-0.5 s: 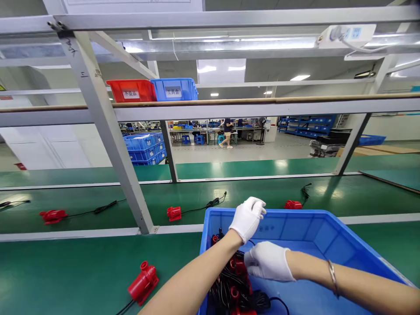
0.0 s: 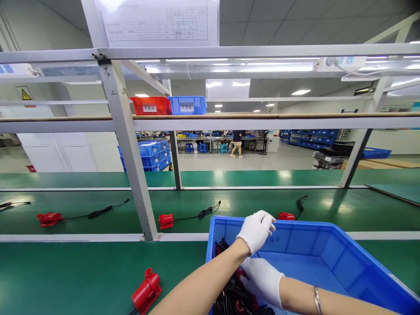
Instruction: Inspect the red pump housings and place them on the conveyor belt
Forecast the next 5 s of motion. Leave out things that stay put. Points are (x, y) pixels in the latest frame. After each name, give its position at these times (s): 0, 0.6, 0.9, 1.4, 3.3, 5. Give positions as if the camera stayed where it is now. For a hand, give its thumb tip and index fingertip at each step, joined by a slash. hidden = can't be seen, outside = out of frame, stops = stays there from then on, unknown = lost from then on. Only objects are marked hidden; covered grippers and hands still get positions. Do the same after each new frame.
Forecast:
red pump with black cord: (241, 274) (300, 235) (300, 231) (308, 232) (299, 231) (355, 148)
left hand: (270, 217)/(276, 224) (303, 235)/(296, 230) (296, 226)/(298, 225) (305, 237)/(307, 224) (296, 227)/(313, 234) (309, 285)/(299, 259)
right hand: (247, 276)/(241, 271) (309, 219)/(310, 232) (306, 227)/(299, 230) (304, 249)/(299, 234) (305, 242)/(299, 242) (358, 151)/(362, 171)

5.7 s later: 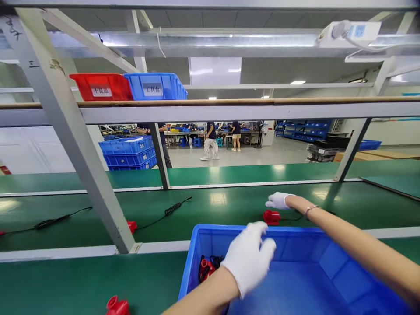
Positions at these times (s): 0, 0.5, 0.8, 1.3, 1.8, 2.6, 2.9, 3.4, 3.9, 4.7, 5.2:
red pump with black cord: hidden hidden hidden (294, 263) (320, 273) (340, 296) (341, 293) (354, 308) (351, 303) outside (351, 253)
left hand: (272, 242)/(269, 230) (258, 228)/(259, 222) (262, 234)/(264, 229) (267, 232)/(264, 224) (309, 276)/(303, 245) (318, 305)/(309, 259) outside/(309, 253) outside/(312, 263) outside/(313, 262) (314, 304)/(303, 251) (300, 279)/(302, 262)
right hand: (265, 205)/(271, 206) outside outside (295, 262)/(303, 265) (310, 280)/(303, 265) outside outside unknown

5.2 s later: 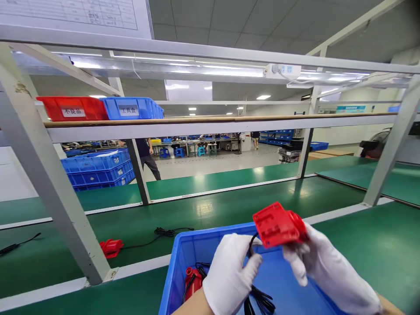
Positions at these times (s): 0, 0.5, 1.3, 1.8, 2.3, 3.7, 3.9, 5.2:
red pump with black cord: (278, 225) (268, 161) (236, 199) (215, 223) stops
right hand: (304, 222)/(294, 248) (268, 158)/(281, 165) (231, 250)/(235, 248) outside (263, 231)/(264, 231) (283, 280)/(285, 249) (289, 279)/(287, 281) (254, 203)/(257, 202)

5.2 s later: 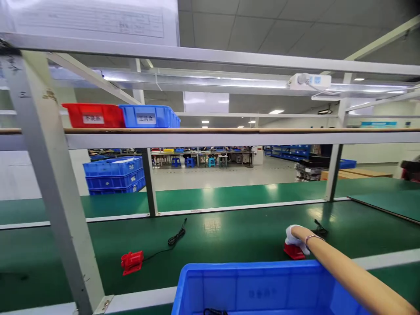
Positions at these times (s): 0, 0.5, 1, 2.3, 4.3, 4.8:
red pump with black cord: (294, 251) outside stops
red pump with black cord: outside outside outside outside (297, 253) (297, 253)
right hand: (276, 230)/(280, 228) (249, 285)/(255, 286) outside outside/(317, 310) (287, 215)/(294, 220) outside

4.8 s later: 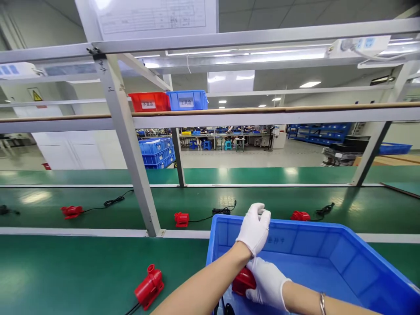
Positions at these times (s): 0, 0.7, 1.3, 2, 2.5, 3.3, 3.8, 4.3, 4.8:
red pump with black cord: (243, 281) (300, 226) (317, 224) (322, 213) (369, 237) (334, 199) (398, 148) (330, 207) (314, 217)
left hand: (267, 211)/(264, 206) (281, 214)/(306, 225) (284, 218)/(304, 215) (314, 246)/(282, 210) (295, 239)/(299, 221) (303, 255)/(300, 244) (323, 298)/(320, 284) (296, 257)/(291, 250) (281, 225)/(276, 214)
right hand: (251, 297)/(249, 276) (290, 243)/(294, 216) (315, 239)/(299, 219) (331, 236)/(318, 231) (334, 269)/(316, 247) (356, 201)/(334, 218) (415, 144)/(410, 161) (321, 201)/(330, 206) (275, 245)/(277, 247)

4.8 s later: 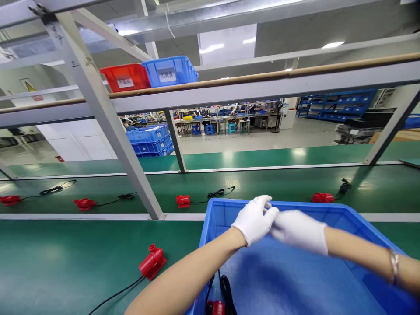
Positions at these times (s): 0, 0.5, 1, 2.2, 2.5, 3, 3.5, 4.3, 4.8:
red pump with black cord: (217, 308) (217, 308) hidden (287, 217) (288, 214) (282, 222) (285, 221) (390, 143) (337, 181)
left hand: (277, 209)/(272, 198) (279, 215)/(276, 209) (285, 222)/(283, 216) (299, 229)/(279, 208) (285, 205)/(283, 199) (268, 198)/(300, 210) (291, 215)/(288, 209) (303, 248)/(296, 237) unknown
right hand: (270, 228)/(272, 229) outside (288, 305)/(283, 299) (295, 204)/(304, 220) (305, 205)/(301, 211) (287, 236)/(289, 220) (299, 237)/(301, 239) (404, 147)/(395, 160) (332, 176)/(338, 179)

